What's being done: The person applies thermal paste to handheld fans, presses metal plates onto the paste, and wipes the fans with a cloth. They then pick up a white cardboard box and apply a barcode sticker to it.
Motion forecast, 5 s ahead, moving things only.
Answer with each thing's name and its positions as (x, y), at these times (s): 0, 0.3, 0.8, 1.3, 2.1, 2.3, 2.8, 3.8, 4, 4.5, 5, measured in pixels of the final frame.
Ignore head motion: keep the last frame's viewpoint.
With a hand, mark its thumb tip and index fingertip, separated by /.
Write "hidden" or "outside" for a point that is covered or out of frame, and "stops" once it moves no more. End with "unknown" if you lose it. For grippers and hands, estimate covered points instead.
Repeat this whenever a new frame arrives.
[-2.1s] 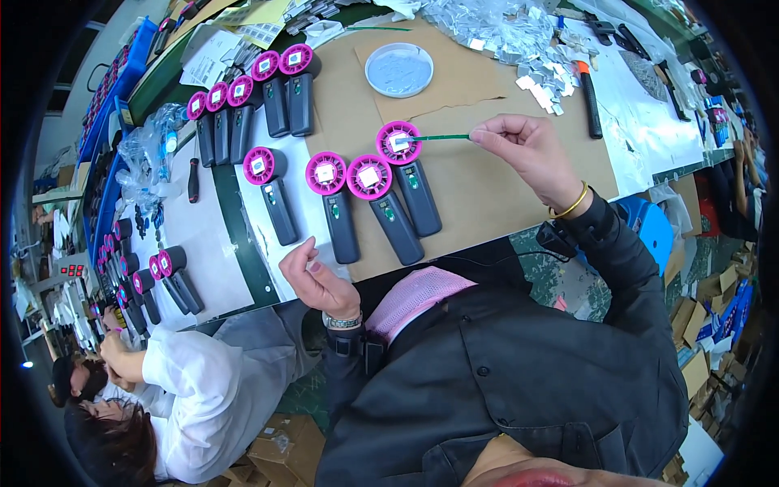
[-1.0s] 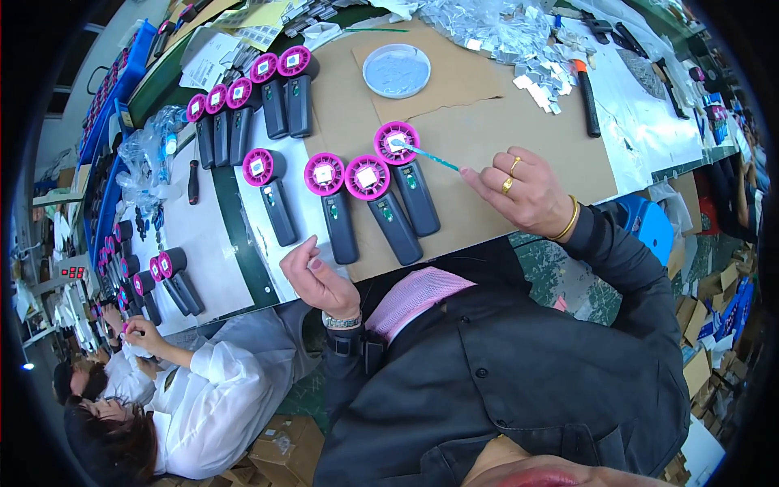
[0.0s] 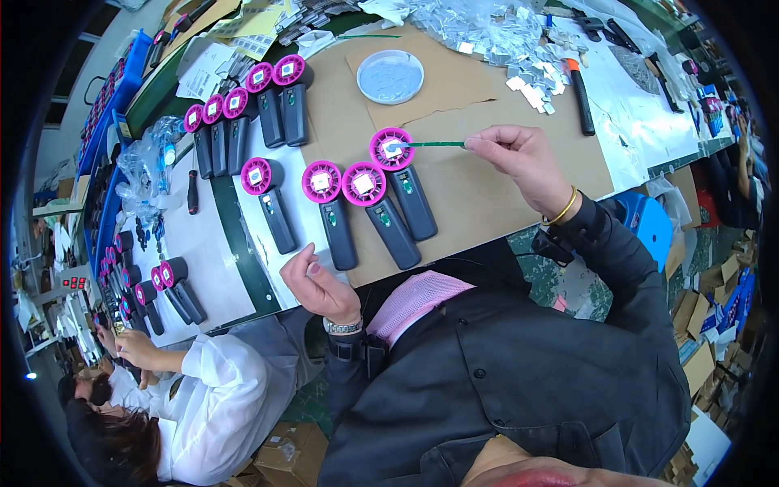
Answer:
green applicator stick: (432, 144) (441, 81) (421, 80) (408, 82) (418, 78) (424, 58) (424, 64) (398, 192) (397, 189) (397, 197) (404, 173)
left hand: (310, 263)/(309, 247) (315, 263)/(316, 263) (319, 258)/(315, 261) (319, 260)/(318, 261) (319, 257)/(320, 260) (320, 256)/(322, 260) (317, 257)/(319, 258) stops
right hand: (474, 141)/(467, 141) (477, 88)/(472, 92) (446, 74)/(450, 80) (436, 76)/(442, 84) (446, 70)/(447, 76) (454, 63)/(455, 72) (467, 69)/(468, 78) (459, 207)/(435, 200) (461, 207)/(439, 202) (451, 202)/(442, 195) (448, 175)/(443, 169)

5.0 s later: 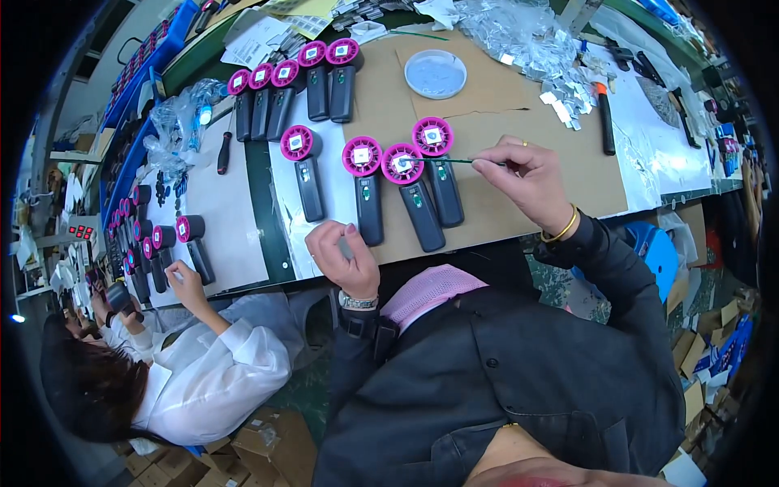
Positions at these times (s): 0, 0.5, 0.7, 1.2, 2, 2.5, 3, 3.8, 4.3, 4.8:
green applicator stick: (441, 159) (440, 152) (449, 139) (469, 73) (447, 74) (470, 74) (463, 69) (470, 77) (461, 81) (470, 76)
left hand: (348, 225)/(344, 227) (348, 224)/(344, 226) (349, 226)/(344, 220) (357, 223)/(341, 201) (356, 224)/(343, 204) (366, 223)/(348, 204) (360, 222)/(346, 203) stops
right hand: (481, 167)/(477, 161) (480, 155)/(474, 154) (492, 142)/(482, 144) (494, 73)/(493, 78) (472, 72)/(481, 81) (499, 74)/(509, 82) (500, 75)/(513, 84) (498, 78)/(503, 85) (484, 80)/(488, 87) (498, 78)/(509, 87)

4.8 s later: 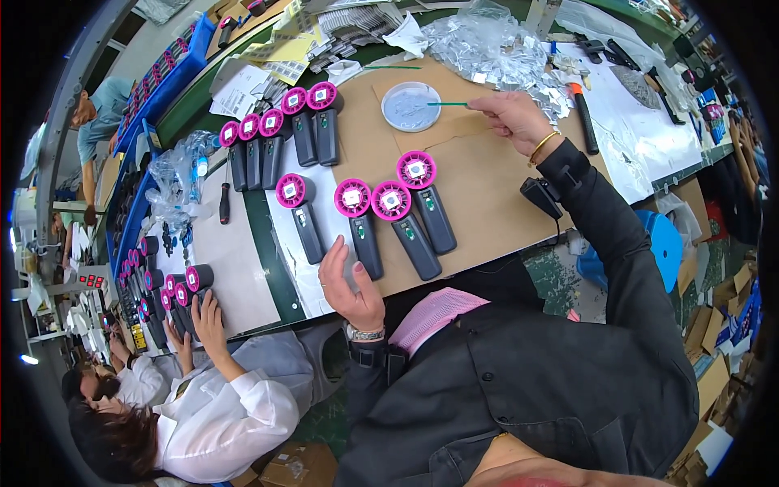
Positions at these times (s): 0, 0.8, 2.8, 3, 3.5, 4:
green applicator stick: (446, 103) (384, 208) (381, 199) (385, 196) (430, 107) (447, 115)
right hand: (473, 100)/(484, 108) (438, 221)/(417, 208) (416, 210)/(403, 198) (420, 204)/(408, 191) (464, 117)/(458, 106) (461, 189)/(460, 173)

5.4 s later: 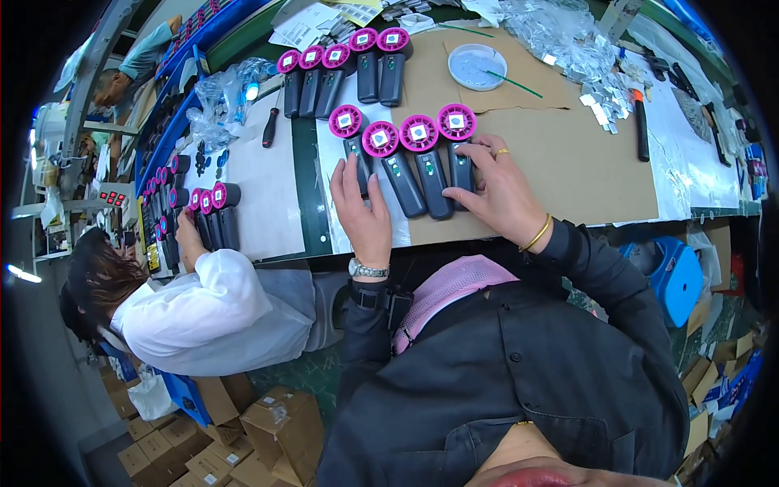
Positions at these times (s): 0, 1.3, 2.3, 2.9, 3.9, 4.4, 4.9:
black and pink handheld fan: (353, 149) (264, 194) (253, 189) stops
black and pink handheld fan: (396, 169) (286, 192) (272, 187) stops
black and pink handheld fan: (428, 167) (310, 193) hidden hidden (295, 188) stops
black and pink handheld fan: (460, 156) (332, 174) hidden hidden (314, 167) stops
white wiping cloth: (484, 11) (484, 11) (484, 11) (484, 11) (439, 130) (453, 140) (444, 136)
left hand: (372, 180)/(354, 155) (327, 215)/(309, 184) (396, 25)/(393, 23) (425, 13)/(411, 13) (419, 166)/(411, 164) (427, 169)/(428, 157) (443, 157)/(436, 132)
right hand: (453, 192)/(461, 148) (344, 215)/(328, 179) (452, 82)/(444, 99) (454, 98)/(450, 113) (422, 157)/(407, 169) (430, 164)/(422, 170) (442, 134)/(429, 140)

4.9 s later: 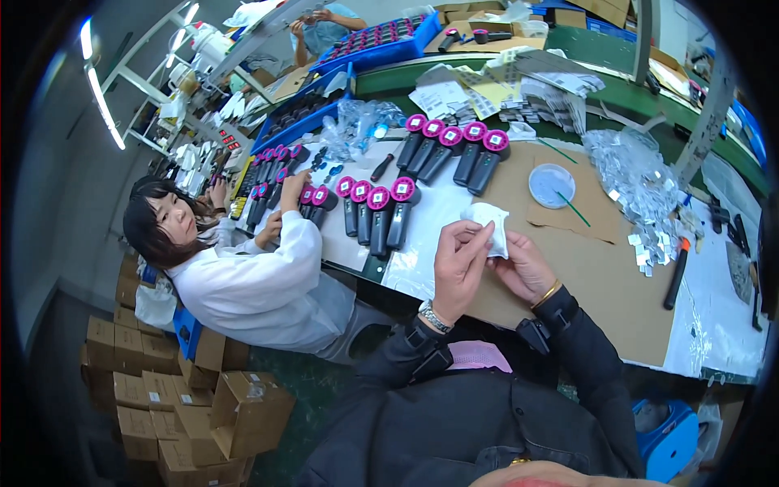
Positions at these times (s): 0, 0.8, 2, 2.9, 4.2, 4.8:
white wiping cloth: (489, 228) (494, 248) (486, 260) (491, 258) (480, 174) (585, 117)
left hand: (489, 245)/(491, 224) (490, 249)/(494, 236) (482, 255)/(486, 238) (485, 247)/(492, 233) (468, 162)/(478, 154) (583, 114)/(580, 101)
right hand: (498, 229)/(487, 230) (497, 242)/(493, 248) (495, 244)/(491, 251) (498, 243)/(484, 241) (492, 235)/(481, 235) (489, 228)/(482, 233)

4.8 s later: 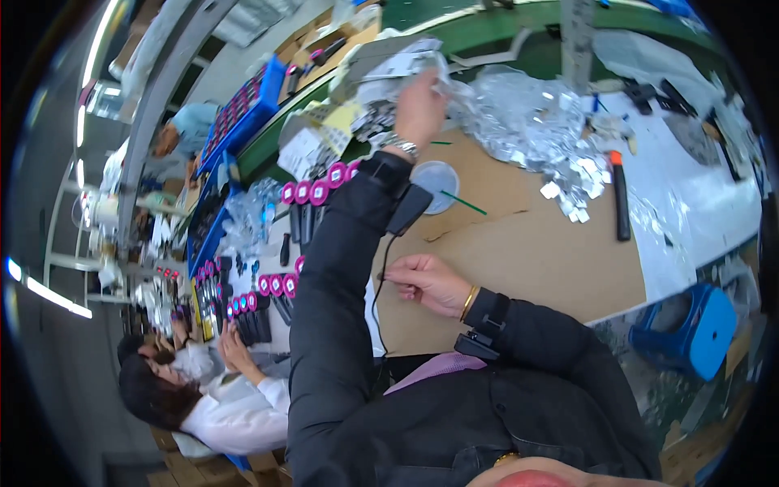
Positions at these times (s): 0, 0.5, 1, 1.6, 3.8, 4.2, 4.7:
left hand: (446, 85)/(438, 72) (391, 233)/(393, 205) (371, 281)/(383, 248) (410, 309)/(407, 278) (385, 320)/(368, 304) stops
right hand: (392, 269)/(388, 276) (414, 239)/(416, 257) (418, 237)/(417, 253) (416, 241)/(408, 258) (424, 247)/(417, 266) stops

